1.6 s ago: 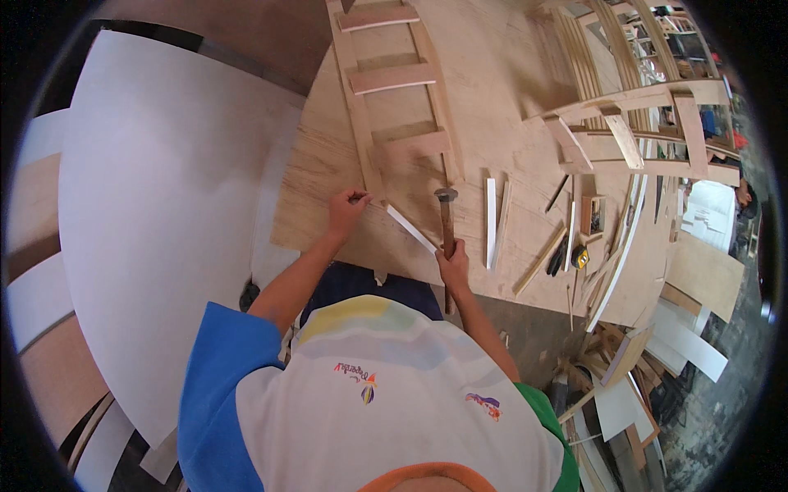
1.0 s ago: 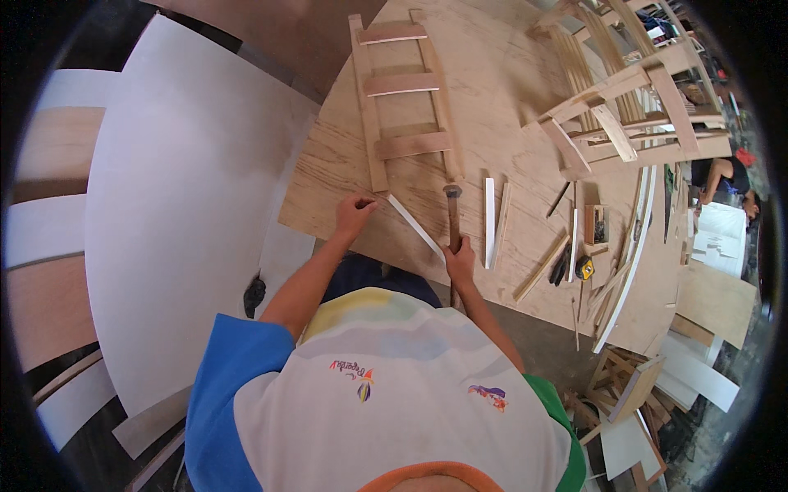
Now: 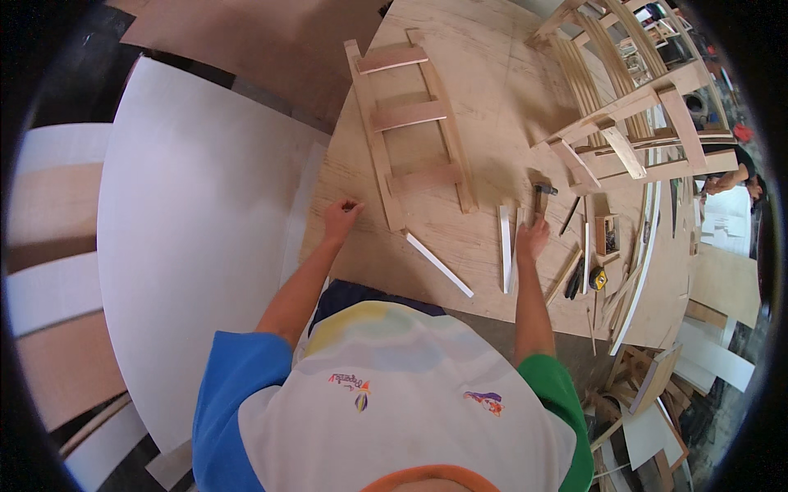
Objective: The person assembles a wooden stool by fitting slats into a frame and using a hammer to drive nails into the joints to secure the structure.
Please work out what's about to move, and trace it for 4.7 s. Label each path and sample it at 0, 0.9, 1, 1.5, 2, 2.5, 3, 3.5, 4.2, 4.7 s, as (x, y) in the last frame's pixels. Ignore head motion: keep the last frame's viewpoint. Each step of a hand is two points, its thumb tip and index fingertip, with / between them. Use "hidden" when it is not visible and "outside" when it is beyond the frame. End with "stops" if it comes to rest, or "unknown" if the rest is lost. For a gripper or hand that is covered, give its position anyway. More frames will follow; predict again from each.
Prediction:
wooden ladder frame with three reddish rungs: (410, 119) (408, 127) (412, 128) (423, 113) (443, 108) (504, 158) (541, 219) (522, 167) (405, 28) outside
white-faced wooden slat: (440, 264) (445, 271) (445, 273) (457, 263) (493, 292) (576, 256) (642, 191) (581, 202) (561, 90) (575, 100)
left hand: (362, 205)/(356, 206) (366, 86)/(364, 86) (369, 76)/(369, 78) (375, 35)/(374, 36) (399, 1)/outside (448, 17)/(454, 10) (466, 86)/(473, 75) (415, 11)/outside (265, 25)/(270, 7) (276, 20)/outside
right hand: (523, 225)/(536, 215) (415, 267)/(418, 257) (417, 267)/(420, 257) (445, 249)/(455, 242) (501, 255)/(513, 255) (590, 224)/(589, 225) (664, 166)/(665, 167) (593, 185)/(589, 187) (547, 91)/(551, 89) (552, 103)/(550, 98)

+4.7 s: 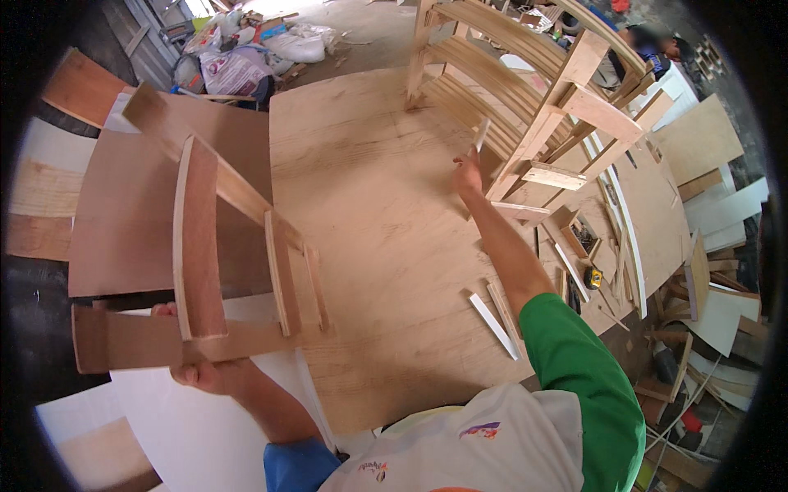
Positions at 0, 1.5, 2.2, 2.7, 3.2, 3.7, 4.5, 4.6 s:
wooden ladder frame with three reddish rungs: (268, 273) (316, 223) (307, 244) (342, 309) (377, 381) (415, 396) (434, 429) (433, 433)
white-faced wooden slat: (479, 141) (484, 128) (470, 246) (464, 342) (428, 341) (431, 346) (448, 371) (450, 368)
left hand: (185, 361)/(155, 311) (250, 245)/(251, 244) (249, 261)/(243, 254) (261, 323)/(249, 306) (309, 411)/(300, 404) (345, 435)/(343, 428) outside/(341, 485) outside/(343, 488)
right hand: (461, 162)/(456, 158) (466, 167)/(457, 155) (467, 243)/(464, 235) (450, 316)/(439, 298) (474, 326)/(466, 323) (474, 328)/(465, 327) (482, 375)/(477, 371) (483, 375)/(478, 370)

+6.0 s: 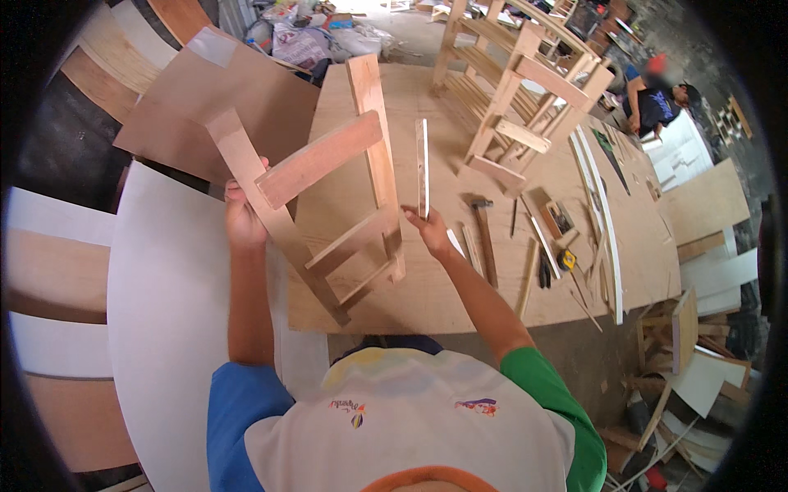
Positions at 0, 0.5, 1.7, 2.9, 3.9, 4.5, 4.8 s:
wooden ladder frame with three reddish rungs: (342, 234) (342, 209) (379, 212) stops
white-faced wooden slat: (424, 169) (405, 171) (421, 207) (489, 276) (511, 284) (503, 265) (473, 261)
white-faced wooden slat: (459, 250) (459, 250) (459, 250) (468, 262) stops
left hand: (224, 192)/(243, 176) (256, 145)/(264, 142) (357, 260)/(355, 259) (469, 302)/(467, 298) (489, 299)/(485, 294) (469, 291)/(466, 289) (427, 308)/(421, 308)
right hand: (407, 213)/(406, 203) (393, 213)/(397, 212) (423, 246)/(429, 240) (488, 304)/(490, 303) (507, 315)/(511, 312) (496, 293)/(496, 290) (480, 295)/(478, 287)

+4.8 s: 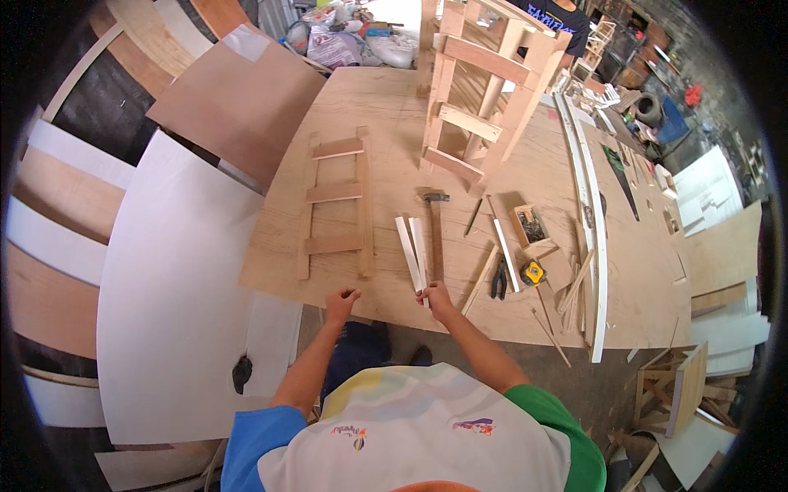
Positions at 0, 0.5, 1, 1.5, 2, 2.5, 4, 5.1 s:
wooden ladder frame with pale middle rung: (470, 123) (470, 123) (470, 123) (470, 123) (493, 106) (492, 109) (387, 239) (436, 247)
white-faced wooden slat: (420, 256) (412, 261) (395, 247) (485, 200) (538, 147) (540, 170) (469, 254) (475, 249)
left hand: (358, 291)/(355, 292) (321, 256)/(317, 258) (319, 263)/(317, 264) (348, 216)/(346, 214) (444, 132)/(443, 131) (454, 140)/(452, 141) (362, 261)/(363, 260) (395, 274)/(394, 276)
right hand: (421, 292)/(424, 285) (400, 280)/(405, 283) (388, 278)/(397, 276) (456, 224)/(457, 238) (513, 162)/(514, 170) (508, 177)/(506, 178) (435, 279)/(436, 285) (455, 278)/(458, 284)

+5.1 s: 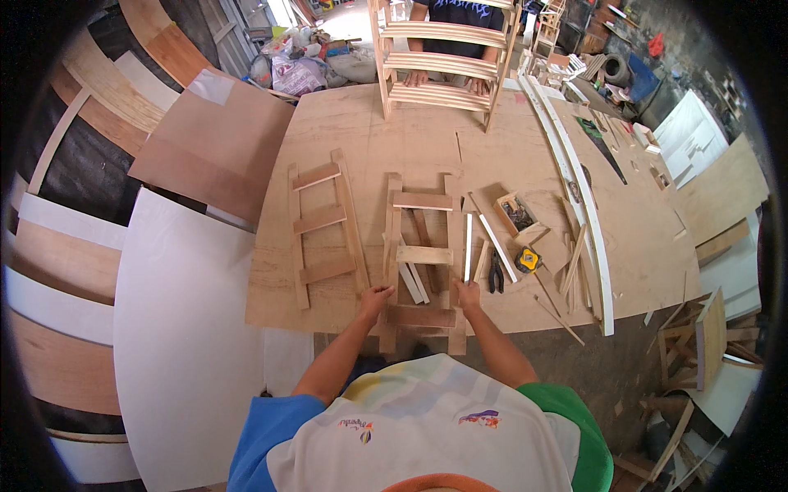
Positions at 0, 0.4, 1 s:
white-faced wooden slat: (468, 248) (464, 253) (464, 269)
left hand: (392, 288)/(392, 290) (389, 297)/(388, 297) (380, 301)/(376, 302)
right hand: (454, 281)/(457, 286) (451, 286)/(457, 290) (452, 301)/(461, 301)

